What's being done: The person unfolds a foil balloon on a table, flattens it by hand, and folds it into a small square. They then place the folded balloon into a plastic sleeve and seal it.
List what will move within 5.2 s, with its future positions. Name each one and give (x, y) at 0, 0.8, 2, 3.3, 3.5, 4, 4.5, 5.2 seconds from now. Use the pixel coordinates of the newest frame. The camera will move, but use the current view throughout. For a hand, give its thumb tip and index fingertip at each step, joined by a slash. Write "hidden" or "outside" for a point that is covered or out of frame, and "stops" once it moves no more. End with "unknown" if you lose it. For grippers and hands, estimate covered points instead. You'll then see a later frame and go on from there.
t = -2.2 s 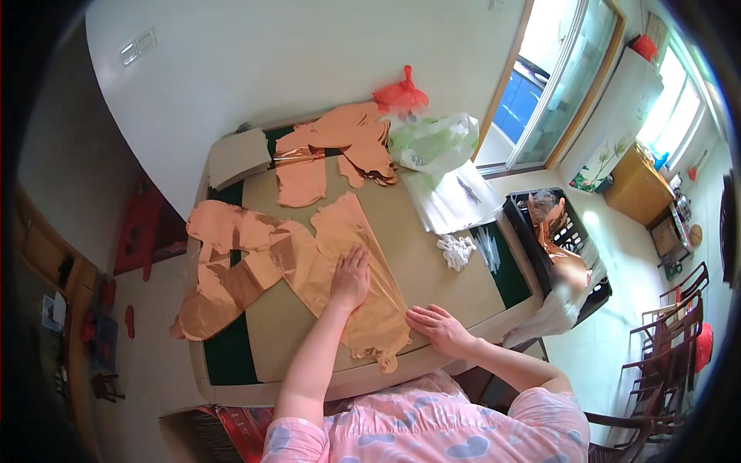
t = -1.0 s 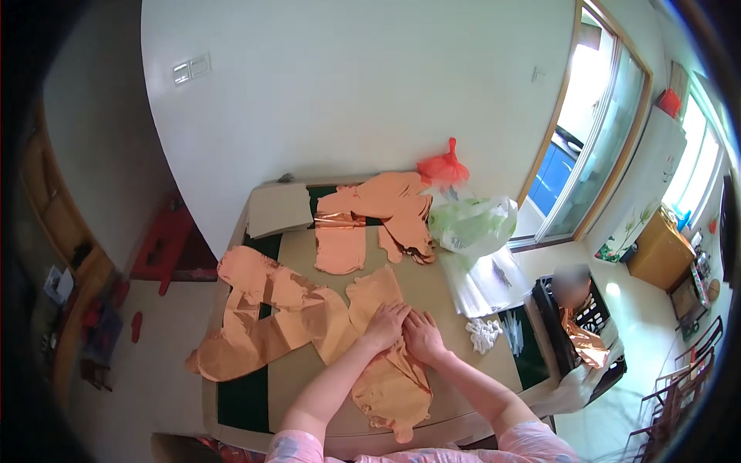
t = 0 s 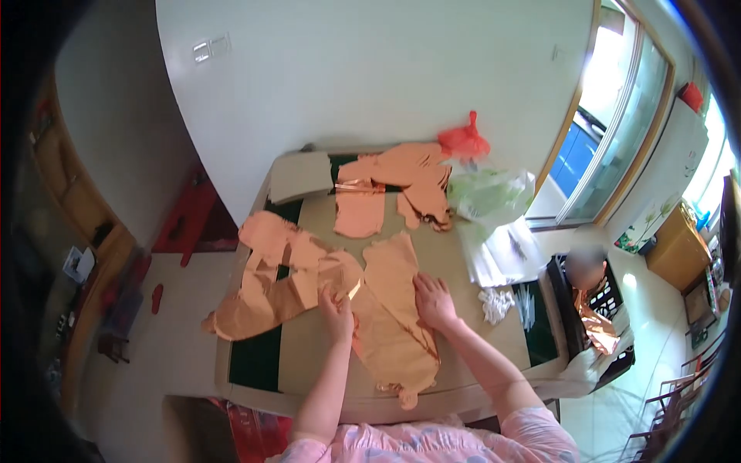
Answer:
left hand: (347, 296)/(330, 282) (404, 305)/(394, 286) (401, 305)/(391, 282) (391, 337)/(389, 311) (390, 343)/(388, 318) (384, 381)/(386, 353) (372, 340)/(375, 323) (374, 290)/(371, 271)

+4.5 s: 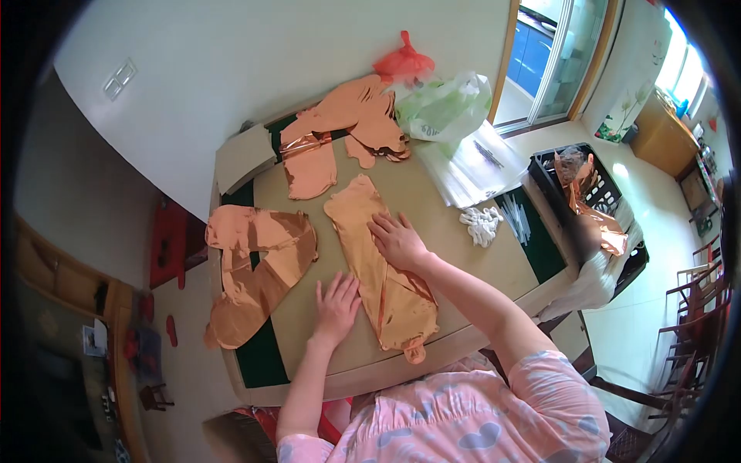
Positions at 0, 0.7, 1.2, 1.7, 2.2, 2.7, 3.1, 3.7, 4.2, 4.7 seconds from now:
rose-gold foil balloon: (382, 269) (382, 268) (382, 269) (380, 266) (373, 255) (374, 249) (376, 259) (354, 219) stops
grey cardboard sheet: (245, 156) (245, 156) (245, 156) (245, 156) (245, 156) (242, 155) (274, 180) (387, 270) stops
left hand: (359, 301)/(356, 281) (345, 246)/(337, 227) (365, 302)/(350, 270) (343, 314)/(322, 276) (247, 192)/(237, 175) (237, 177)/(238, 177) (260, 217)/(262, 203) (387, 247)/(373, 229) (382, 283)/(374, 261) (384, 296)/(376, 275)
right hand: (378, 240)/(372, 223) (379, 240)/(373, 223) (378, 240)/(372, 222) (376, 239)/(372, 223) (376, 239)/(371, 223) (376, 239)/(370, 222) (385, 218)/(384, 194) (406, 250)/(405, 223) (395, 276)/(391, 257) (389, 216)/(397, 207)

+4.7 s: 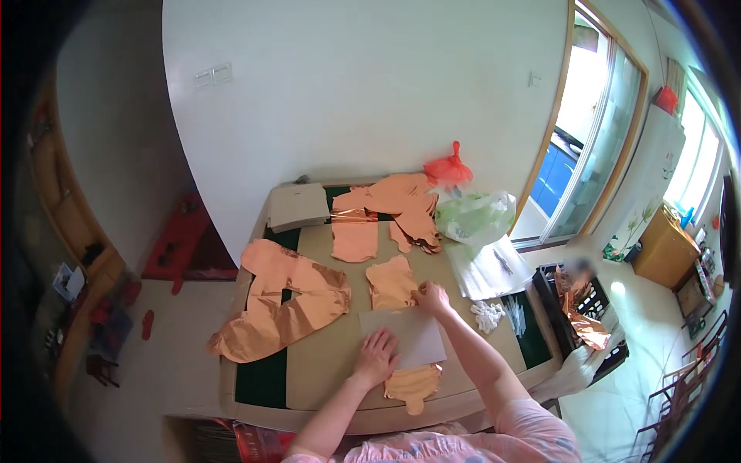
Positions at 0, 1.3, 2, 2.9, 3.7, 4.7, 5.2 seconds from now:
rose-gold foil balloon: (394, 289) (405, 356) (410, 358) (413, 354) (411, 315) (408, 309) (405, 297)
grey cardboard sheet: (402, 338) (370, 328) (370, 328) (437, 337) (440, 313) (461, 357) (426, 342)
left hand: (398, 355)/(395, 338) (399, 363)/(395, 341) (394, 340)/(387, 320) (396, 336)/(390, 315) (395, 301)/(383, 283) (391, 298)/(390, 287) (425, 322)/(421, 311)
right hand: (415, 294)/(422, 288) (403, 332)/(400, 317) (403, 335)/(400, 319) (441, 333)/(440, 330) (420, 285)/(417, 277) (486, 332)/(486, 323) (444, 317)/(448, 306)

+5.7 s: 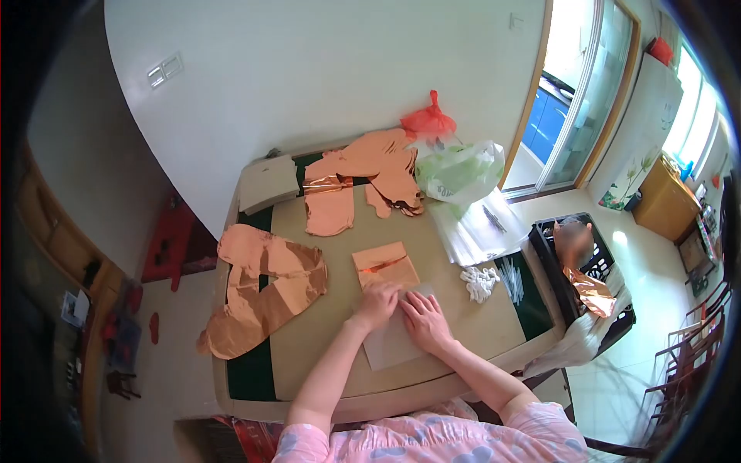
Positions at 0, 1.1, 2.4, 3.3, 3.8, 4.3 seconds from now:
rose-gold foil balloon: (386, 269) (386, 267) (389, 310) (392, 314) (391, 314) (399, 314)
grey cardboard sheet: (396, 330) (395, 342) (395, 342) (395, 342) (395, 342) (400, 362)
left hand: (395, 296)/(397, 287) (372, 284)/(372, 282) (363, 307)/(367, 298) (389, 315)/(376, 293) unknown
right hand: (407, 317)/(404, 300) (402, 317)/(401, 298) (401, 286)/(394, 274) (397, 305)/(394, 288) (397, 307)/(397, 287) (419, 297)/(420, 279)

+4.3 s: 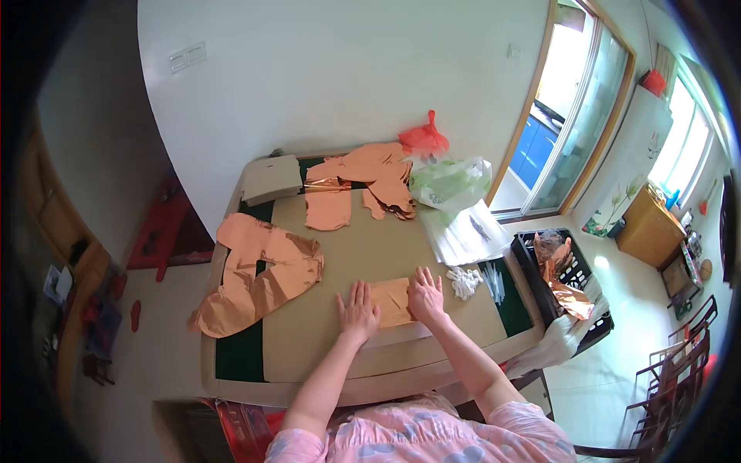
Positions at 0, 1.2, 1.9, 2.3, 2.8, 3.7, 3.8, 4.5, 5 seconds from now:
rose-gold foil balloon: (389, 303) (390, 303) (385, 314) (374, 311) (372, 303) (372, 304) (371, 304) (378, 302) (390, 301)
grey cardboard sheet: (396, 331) (446, 324) (392, 279) (371, 322) stops
left hand: (376, 307)/(365, 284) (378, 305)/(365, 283) (374, 316)/(359, 293) (344, 317)/(334, 297) (352, 300)/(347, 282) (362, 310)/(344, 287) (353, 310)/(340, 290) (375, 303)/(354, 281) (382, 311)/(374, 287)
right hand: (408, 290)/(409, 274) (468, 308)/(470, 296) (414, 291)/(412, 283) (383, 314)/(382, 295) (383, 306)/(381, 287) (383, 300)/(389, 277) (384, 300)/(389, 277) (384, 301)/(390, 277) (416, 324)/(406, 308)

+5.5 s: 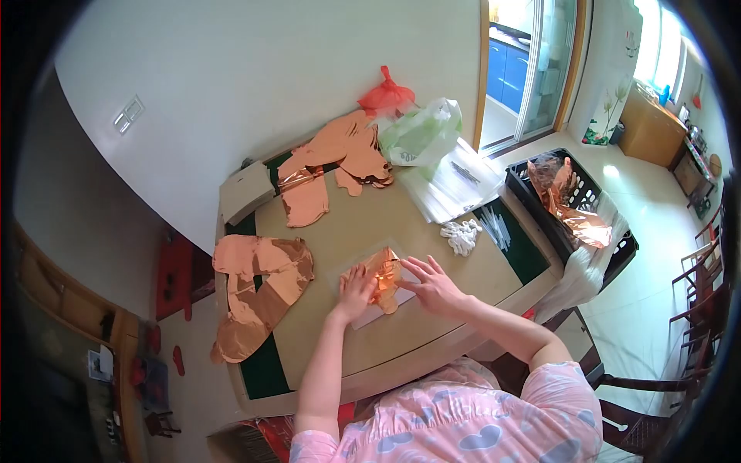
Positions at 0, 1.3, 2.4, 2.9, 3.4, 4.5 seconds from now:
left hand: (377, 282)/(368, 266) (365, 270)/(364, 269) stops
right hand: (420, 293)/(397, 283) (413, 297)/(386, 300) (424, 308)/(400, 310) (414, 310)/(390, 309) (427, 310)/(400, 313) (404, 299)/(385, 296)

